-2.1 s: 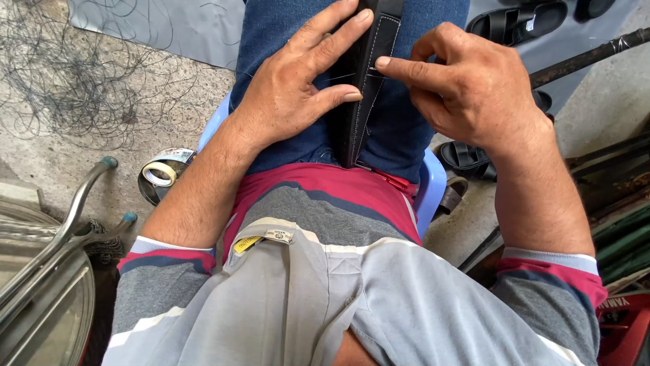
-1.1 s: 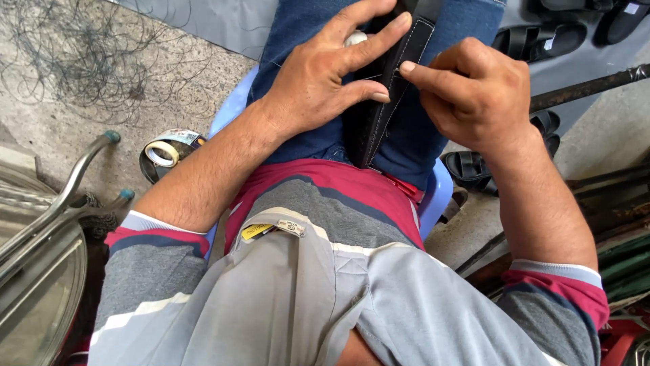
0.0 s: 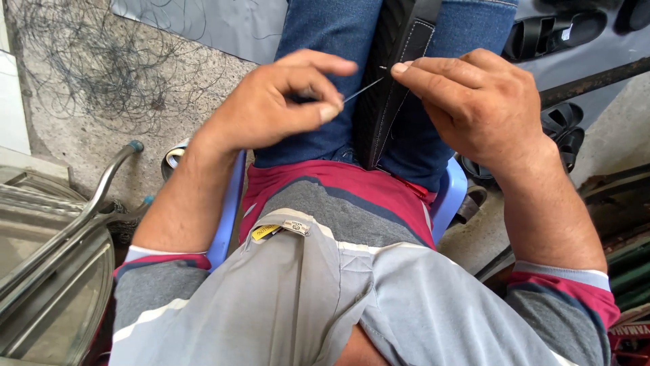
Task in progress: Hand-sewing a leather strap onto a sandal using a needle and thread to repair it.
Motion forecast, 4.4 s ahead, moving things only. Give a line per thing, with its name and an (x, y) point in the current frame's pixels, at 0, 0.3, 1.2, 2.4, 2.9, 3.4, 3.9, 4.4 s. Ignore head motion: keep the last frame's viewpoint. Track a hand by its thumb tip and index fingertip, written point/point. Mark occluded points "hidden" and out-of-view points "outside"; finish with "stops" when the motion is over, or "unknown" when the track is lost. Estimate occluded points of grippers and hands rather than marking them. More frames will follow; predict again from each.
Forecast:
hooked sewing awl: (408, 74) (411, 75) (464, 72) (438, 104) (518, 83) (440, 82) (441, 82) (419, 69)
thin white thread: (364, 89) (378, 75) (426, 85) (401, 83) (417, 82) (414, 73) (410, 69) (374, 70)
left hand: (333, 110)/(339, 108) (365, 76)/(370, 60) (401, 97)/(416, 35) (383, 103)/(395, 91) (346, 98)/(353, 74) (367, 120)/(387, 78) (367, 90)/(386, 47) (355, 70)/(360, 11)
right hand: (421, 74)/(396, 68) (418, 77)/(399, 66) (490, 97)/(457, 57) (404, 109)/(410, 116) (494, 64)/(508, 34) (420, 64)/(424, 59) (415, 63)/(424, 61) (446, 74)/(410, 58)

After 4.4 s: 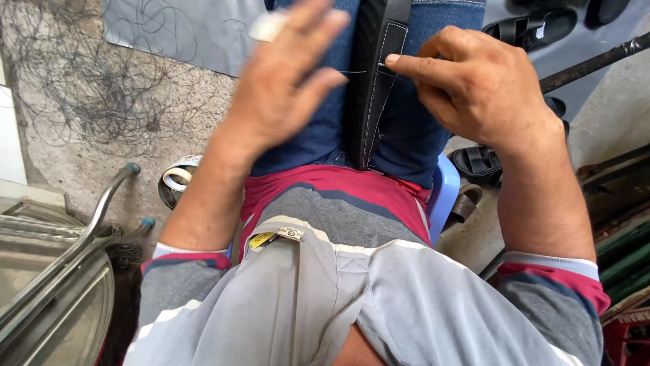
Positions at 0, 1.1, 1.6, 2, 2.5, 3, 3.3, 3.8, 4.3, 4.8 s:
hooked sewing awl: (400, 68) (405, 71) (394, 66) (386, 64) (401, 66) (403, 64) (400, 64) (467, 53) (420, 89) (399, 84)
thin white thread: (357, 71) (365, 70) (359, 73) (355, 72) (351, 78) (368, 70) (368, 69) (416, 82) (395, 76) (385, 79)
left hand: (340, 73)/(340, 17) (377, 92)/(380, 25) (376, 92)/(375, 24) (372, 93)/(370, 22) (318, 90)/(321, 86) (361, 75)/(371, 66) (359, 86)/(371, 37) (365, 79)/(396, 32) (387, 74)/(389, 64) (379, 103)/(381, 95)
right hand: (426, 71)/(391, 57) (419, 76)/(392, 56) (407, 60)/(385, 59) (382, 54)/(391, 63) (406, 66)/(393, 55) (404, 70)/(388, 54) (402, 72)/(389, 53) (488, 75)/(458, 38) (400, 93)/(400, 62) (394, 81)/(406, 82)

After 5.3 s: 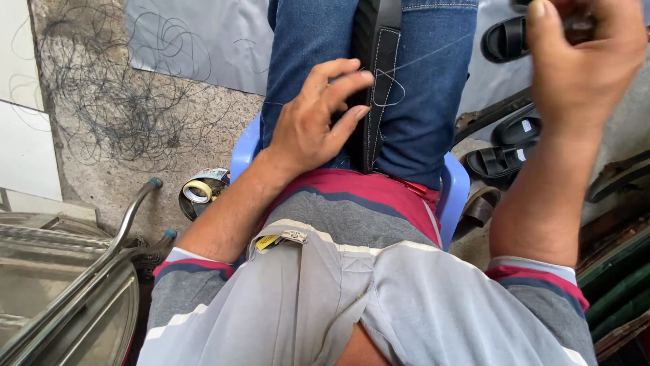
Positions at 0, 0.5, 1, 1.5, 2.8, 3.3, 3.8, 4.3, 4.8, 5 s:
hooked sewing awl: (577, 27) (416, 66) (417, 65) (431, 91) (398, 65) (385, 63) (388, 62) (390, 61) (396, 63) (409, 64)
thin white thread: (394, 79) (381, 73) (387, 66) (379, 68) (358, 72) (351, 71) (353, 69) (357, 71) (371, 63) (402, 76)
left hand: (363, 110)/(367, 79) (334, 130)/(351, 147) (362, 99)/(359, 53) (235, 37)/(260, 52) (377, 85)/(371, 25) (371, 88)/(363, 27) (342, 75)/(342, 66) (351, 87)/(359, 78) (340, 81)/(382, 19) (339, 71)/(386, 22)
right hand: (541, 1)/(551, 9) (394, 54)/(397, 48) (390, 52)/(395, 49) (415, 113)/(413, 71) (413, 58)/(388, 54) (391, 55)/(379, 57) (395, 59)/(380, 47) (392, 62)/(375, 48) (407, 71)/(383, 46) (437, 84)/(401, 49)

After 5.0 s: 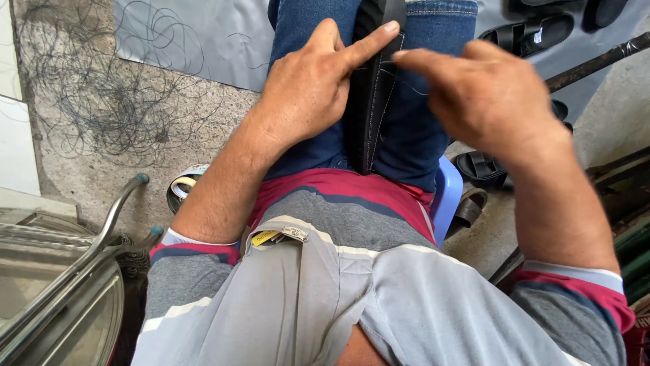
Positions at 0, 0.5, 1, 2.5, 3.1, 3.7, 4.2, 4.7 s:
hooked sewing awl: (411, 67) (445, 67) (429, 91) (423, 62) (418, 72) (409, 60) (404, 58) (399, 60)
thin white thread: (404, 79) (420, 80) (389, 73) (383, 61) (391, 61) (379, 63) (373, 62) (363, 63)
left hand: (342, 71)/(391, 25) (398, 76)/(399, 64) (374, 75)/(377, 67) (338, 84)/(369, 67) (352, 76)/(366, 39) (360, 80)/(367, 19) (373, 75)/(379, 16) (376, 75)/(380, 19)
right hand: (438, 88)/(403, 52) (459, 74)/(434, 42) (400, 87)/(407, 84) (403, 47)/(399, 45) (402, 57)/(398, 56) (428, 62)/(401, 50) (428, 60)/(392, 47) (415, 62)/(391, 47)

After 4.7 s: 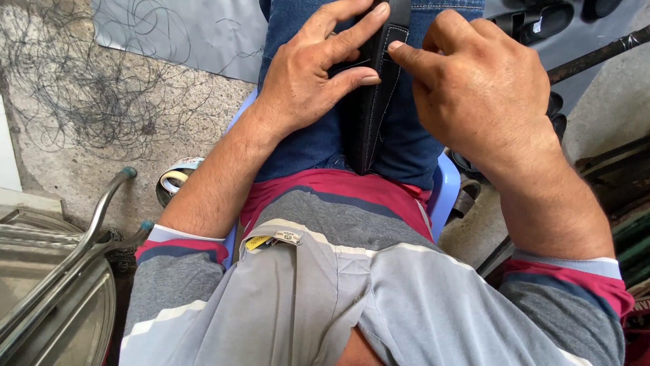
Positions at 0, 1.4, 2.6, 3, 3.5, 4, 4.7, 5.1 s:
hooked sewing awl: (402, 58) (398, 56) (464, 32) (451, 52) (422, 74) (542, 61) (427, 50) (428, 50)
thin white thread: (364, 62) (354, 69) (421, 66) (427, 67) (397, 61) (397, 79) (388, 58) (393, 47)
left hand: (378, 74)/(383, 15) (327, 85)/(328, 80) (353, 57)/(397, 11) (405, 64)/(405, 53) (383, 93)/(385, 85) (376, 95)/(379, 91) (338, 148)/(359, 158) (377, 106)/(364, 28)
right hand: (419, 61)/(394, 44) (407, 58)/(385, 48) (490, 55)/(453, 16) (477, 67)/(446, 34) (405, 60)/(416, 61) (523, 43)/(528, 40) (407, 32)/(411, 26) (409, 32)/(409, 27)

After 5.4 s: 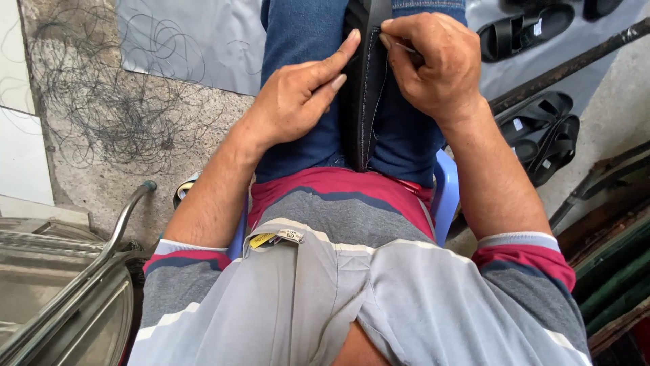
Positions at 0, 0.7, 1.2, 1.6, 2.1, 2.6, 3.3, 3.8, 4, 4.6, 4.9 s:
hooked sewing awl: (408, 49) (391, 51) (390, 45) (392, 46) (391, 46) (384, 45) (378, 45) (383, 53) (385, 51) (437, 43) (420, 70)
thin white thread: (376, 51) (361, 56) (359, 53) (362, 54) (367, 56) (347, 55) (341, 59) (351, 58) (356, 54) (403, 57) (387, 58)
left hand: (342, 82)/(356, 36) (360, 73)/(359, 3) (358, 70)/(362, 6) (360, 72)/(364, 5) (367, 70)/(370, 7) (363, 71)/(361, 7) (324, 69)/(327, 63) (344, 60)/(350, 49) (346, 68)/(361, 7) (390, 76)/(397, 18) (376, 55)/(380, 46)
right hand: (388, 33)/(388, 30) (417, 47)/(384, 42) (424, 49)/(382, 36) (425, 50)/(382, 37) (410, 47)/(383, 36) (397, 40)/(377, 40) (388, 53)/(376, 34) (390, 55)/(373, 37) (398, 56)/(374, 38) (469, 66)/(427, 28) (396, 69)/(397, 51)

